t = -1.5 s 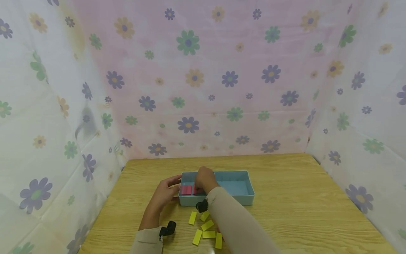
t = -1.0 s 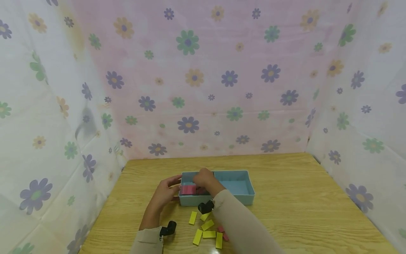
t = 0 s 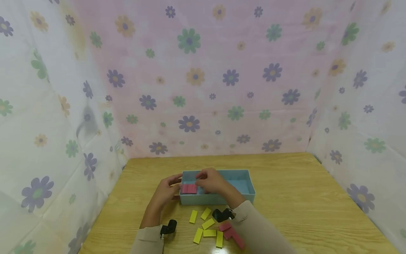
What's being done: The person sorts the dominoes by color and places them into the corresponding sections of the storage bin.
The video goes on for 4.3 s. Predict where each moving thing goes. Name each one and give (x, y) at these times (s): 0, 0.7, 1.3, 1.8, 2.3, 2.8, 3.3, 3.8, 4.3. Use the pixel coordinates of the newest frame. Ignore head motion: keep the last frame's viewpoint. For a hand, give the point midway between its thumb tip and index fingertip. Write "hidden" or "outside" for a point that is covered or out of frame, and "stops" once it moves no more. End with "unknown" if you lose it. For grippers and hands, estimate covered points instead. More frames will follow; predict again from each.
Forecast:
pink domino: (239, 241) (239, 241) (239, 241) (232, 234) (234, 227) (239, 224) stops
pink domino: (229, 234) (229, 234) (229, 234) (227, 223) (225, 219) stops
right hand: (198, 181) (234, 206) (246, 236) (238, 231) (241, 226) (244, 226) (241, 225) (242, 226) (242, 229)

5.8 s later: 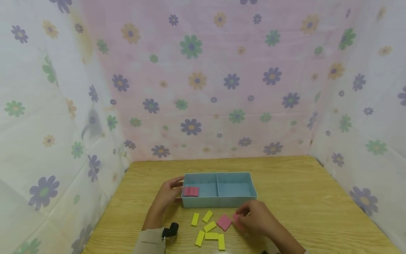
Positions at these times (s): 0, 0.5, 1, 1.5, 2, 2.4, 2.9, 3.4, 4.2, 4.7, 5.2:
pink domino: (237, 220) (230, 205) (220, 191) (211, 184) (206, 181) (204, 180) (203, 183) (202, 187) (200, 194) stops
right hand: (242, 219) (234, 204) (225, 189) (215, 182) (210, 180) (208, 180) (210, 184) (209, 183) (200, 186) stops

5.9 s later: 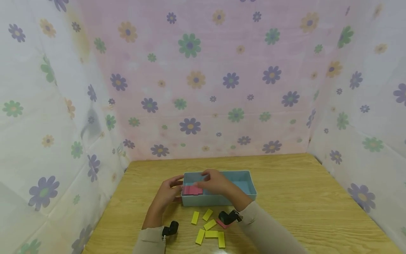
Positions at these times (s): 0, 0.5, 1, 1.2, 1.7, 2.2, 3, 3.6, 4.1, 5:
pink domino: (225, 220) (225, 220) (225, 220) (225, 220) (225, 220) (223, 218) (226, 215) (228, 215) (228, 215) (227, 205)
right hand: (201, 181) (219, 193) (227, 209) (228, 214) (226, 220) (227, 221) (229, 220) (230, 219) (232, 216) (231, 205)

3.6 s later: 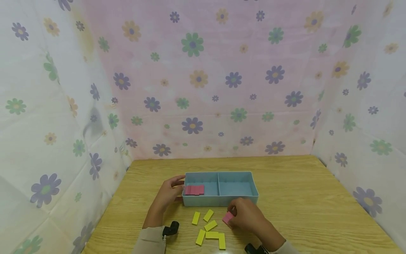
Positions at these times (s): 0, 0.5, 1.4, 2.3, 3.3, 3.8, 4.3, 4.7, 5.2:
pink domino: (230, 215) (230, 215) (229, 205) (223, 193) (216, 178) (211, 177) (210, 178) (206, 182) (206, 184)
right hand: (232, 219) (233, 216) (233, 205) (226, 190) (219, 175) (214, 174) (214, 177) (214, 182) (213, 182)

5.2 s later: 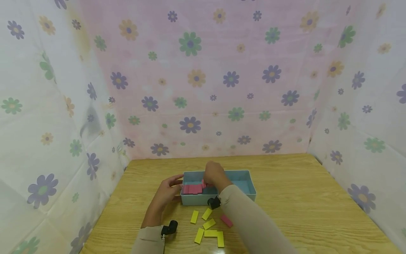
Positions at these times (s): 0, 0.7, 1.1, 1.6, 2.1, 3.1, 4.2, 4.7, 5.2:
right hand: (211, 181) (211, 178) (200, 181) (202, 181) (200, 181) (198, 182) (207, 176) (221, 182) (229, 197)

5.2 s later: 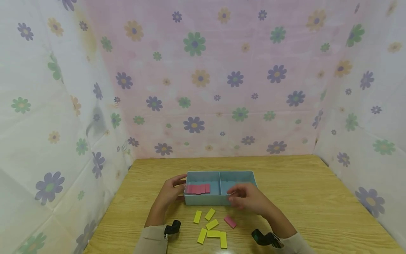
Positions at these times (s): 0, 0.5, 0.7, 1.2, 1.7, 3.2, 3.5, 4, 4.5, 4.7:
pink domino: (230, 222) (230, 222) (230, 222) (230, 222) (230, 223) (228, 208) (226, 198) (223, 189) (217, 182) (216, 178)
right hand: (232, 198) (233, 210) (232, 216) (233, 226) (234, 226) (229, 208) (228, 198) (225, 187) (221, 178) (219, 174)

